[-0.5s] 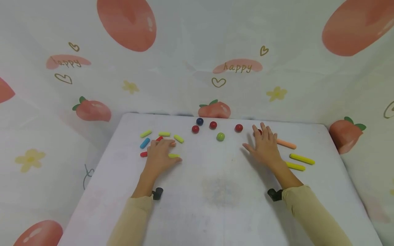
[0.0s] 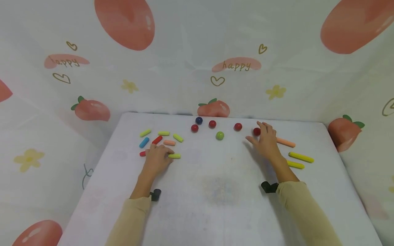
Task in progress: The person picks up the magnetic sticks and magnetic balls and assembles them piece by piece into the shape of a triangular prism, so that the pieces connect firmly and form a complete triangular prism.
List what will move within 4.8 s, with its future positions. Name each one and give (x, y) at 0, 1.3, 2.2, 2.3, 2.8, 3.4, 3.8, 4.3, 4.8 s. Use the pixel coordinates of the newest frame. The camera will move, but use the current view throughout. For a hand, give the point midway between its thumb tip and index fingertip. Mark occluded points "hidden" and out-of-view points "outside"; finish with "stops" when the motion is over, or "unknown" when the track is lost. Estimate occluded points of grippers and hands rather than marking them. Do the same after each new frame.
short lime magnetic stick: (175, 156) (212, 157) (223, 162) stops
red magnetic ball: (257, 132) (243, 148) (234, 162) stops
green magnetic ball: (220, 136) (220, 136) (220, 136) (220, 136) (220, 135) (219, 138) (214, 153) (214, 159) (213, 160)
left hand: (171, 157) (209, 157) (221, 162) (221, 160) (217, 134) (218, 139) (213, 154) (213, 161) (192, 144)
right hand: (252, 130) (241, 150) (231, 165) stops

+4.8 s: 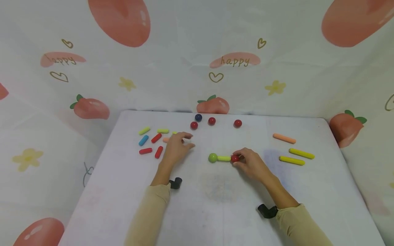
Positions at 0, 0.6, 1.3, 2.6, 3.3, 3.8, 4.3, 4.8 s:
short lime magnetic stick: (224, 158) (224, 158) (224, 158) (224, 158) (224, 158) (224, 158) (223, 160) (217, 146)
red magnetic ball: (235, 159) (234, 159) (234, 158) (235, 158) (235, 160) (235, 160) (233, 163) (216, 155)
green magnetic ball: (213, 158) (213, 158) (213, 158) (214, 157) (214, 157) (213, 156) (213, 155) (217, 137)
short lime magnetic stick: (175, 133) (181, 137) (212, 141) (217, 148) (217, 148) (217, 148) (220, 148) (226, 142)
red magnetic ball: (238, 124) (238, 124) (238, 124) (238, 124) (237, 124) (223, 138) (227, 141) (236, 145)
left hand: (192, 141) (181, 137) (213, 142) (213, 156) (214, 158) (213, 158) (213, 154) (216, 156)
right hand: (233, 161) (232, 161) (232, 161) (233, 158) (235, 123) (222, 139) (225, 142) (233, 148)

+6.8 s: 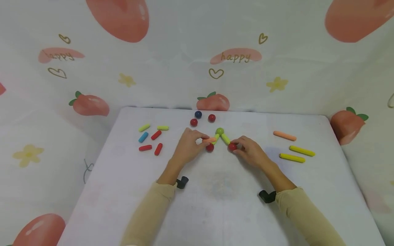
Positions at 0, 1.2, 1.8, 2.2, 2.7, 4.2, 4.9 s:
short peach magnetic stick: (209, 140) (221, 148) stops
short red magnetic stick: (158, 149) (158, 149) (158, 149) (158, 149) (158, 148) (212, 144) (212, 143)
left hand: (207, 142) (210, 146) (209, 149) (192, 142) (160, 147) (212, 145) (212, 145)

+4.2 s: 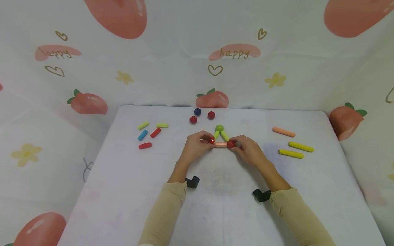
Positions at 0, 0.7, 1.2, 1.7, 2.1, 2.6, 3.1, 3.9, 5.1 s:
short lime magnetic stick: (216, 135) (216, 135) (216, 135) (216, 135) (216, 135) (216, 135) (218, 135) (227, 136) (227, 136)
red magnetic ball: (210, 145) (210, 145) (210, 145) (210, 145) (210, 145) (210, 145) (209, 139) (216, 133) (216, 133)
green magnetic ball: (219, 128) (219, 128) (219, 128) (219, 128) (219, 128) (219, 128) (226, 131) (234, 138) (233, 137)
short lime magnetic stick: (225, 136) (225, 136) (225, 136) (225, 136) (225, 136) (225, 136) (226, 139) (230, 145) (230, 145)
red magnetic ball: (231, 144) (231, 144) (231, 144) (231, 144) (231, 144) (231, 144) (226, 149) (221, 153) (221, 153)
short red magnetic stick: (212, 141) (211, 140) (210, 140) (210, 140) (210, 140) (210, 137) (208, 135) (217, 129) (217, 129)
red magnetic ball: (193, 120) (193, 120) (193, 120) (193, 119) (199, 120) (210, 134) (208, 128) (218, 123) (218, 123)
short lime magnetic stick: (162, 125) (162, 125) (162, 125) (162, 125) (162, 125) (162, 125) (162, 125) (163, 125) (193, 128)
left hand: (212, 142) (211, 142) (206, 139) (192, 118) (198, 119) (210, 135) (206, 140) (160, 122) (191, 129)
right hand: (230, 146) (230, 146) (230, 145) (230, 145) (229, 146) (230, 145) (226, 152) (233, 138) (233, 138)

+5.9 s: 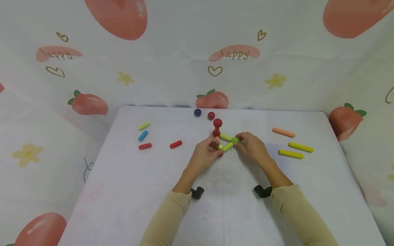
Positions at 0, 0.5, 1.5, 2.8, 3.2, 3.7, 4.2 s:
short lime magnetic stick: (226, 137) (226, 137) (226, 137) (226, 137) (226, 137) (225, 135) (217, 132)
red magnetic ball: (216, 134) (216, 134) (216, 134) (216, 134) (216, 134) (215, 134) (210, 139)
green magnetic ball: (235, 140) (238, 140) (239, 140) (239, 140) (238, 137) (234, 136) (222, 125)
short lime magnetic stick: (228, 146) (228, 146) (228, 146) (228, 146) (228, 142) (227, 137) (226, 132)
red magnetic ball: (220, 154) (220, 154) (220, 154) (220, 154) (220, 154) (224, 151) (231, 143)
short red magnetic stick: (217, 129) (217, 129) (217, 129) (217, 129) (217, 129) (215, 130) (211, 135)
red magnetic ball: (217, 123) (217, 123) (217, 123) (217, 123) (217, 123) (216, 124) (210, 130)
short lime magnetic stick: (220, 148) (225, 148) (225, 148) (225, 148) (225, 148) (226, 148) (233, 137)
dark blue magnetic ball: (198, 112) (198, 112) (201, 111) (227, 143) (230, 142) (229, 142) (234, 129)
left hand: (220, 150) (199, 120) (200, 110) (226, 144) (211, 133) (213, 136) (210, 140)
right hand: (235, 142) (237, 141) (237, 141) (238, 140) (239, 143) (224, 155) (235, 142)

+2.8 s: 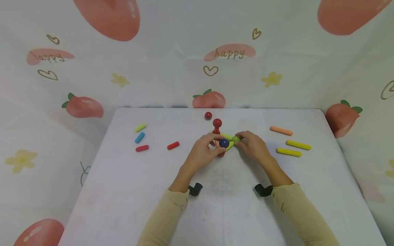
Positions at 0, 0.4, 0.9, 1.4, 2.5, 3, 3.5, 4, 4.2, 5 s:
short lime magnetic stick: (227, 136) (227, 136) (222, 136) (214, 132) stops
red magnetic ball: (216, 133) (216, 133) (212, 134) (207, 140) stops
green magnetic ball: (236, 139) (236, 137) (232, 136) (219, 125) stops
short lime magnetic stick: (230, 145) (228, 141) (226, 137) (223, 132) stops
red magnetic ball: (221, 154) (221, 154) (221, 151) (229, 143) stops
short red magnetic stick: (217, 128) (217, 128) (211, 131) (208, 136) stops
red magnetic ball: (217, 123) (217, 123) (212, 125) (207, 130) stops
short lime magnetic stick: (222, 148) (222, 148) (224, 148) (230, 136) (230, 137) (230, 137) (230, 137) hidden hidden hidden
dark blue magnetic ball: (224, 143) (228, 142) (226, 142) (231, 129) stops
long yellow magnetic stick: (289, 152) (289, 152) (289, 152) (289, 152) (286, 152) (281, 157) (246, 129) (221, 122) (219, 126) (220, 134)
left hand: (223, 145) (208, 133) (210, 136) (208, 141) stops
right hand: (235, 140) (236, 143) (221, 155) (232, 141) (282, 154) (278, 159) (244, 130) (219, 121) (216, 127) (216, 137)

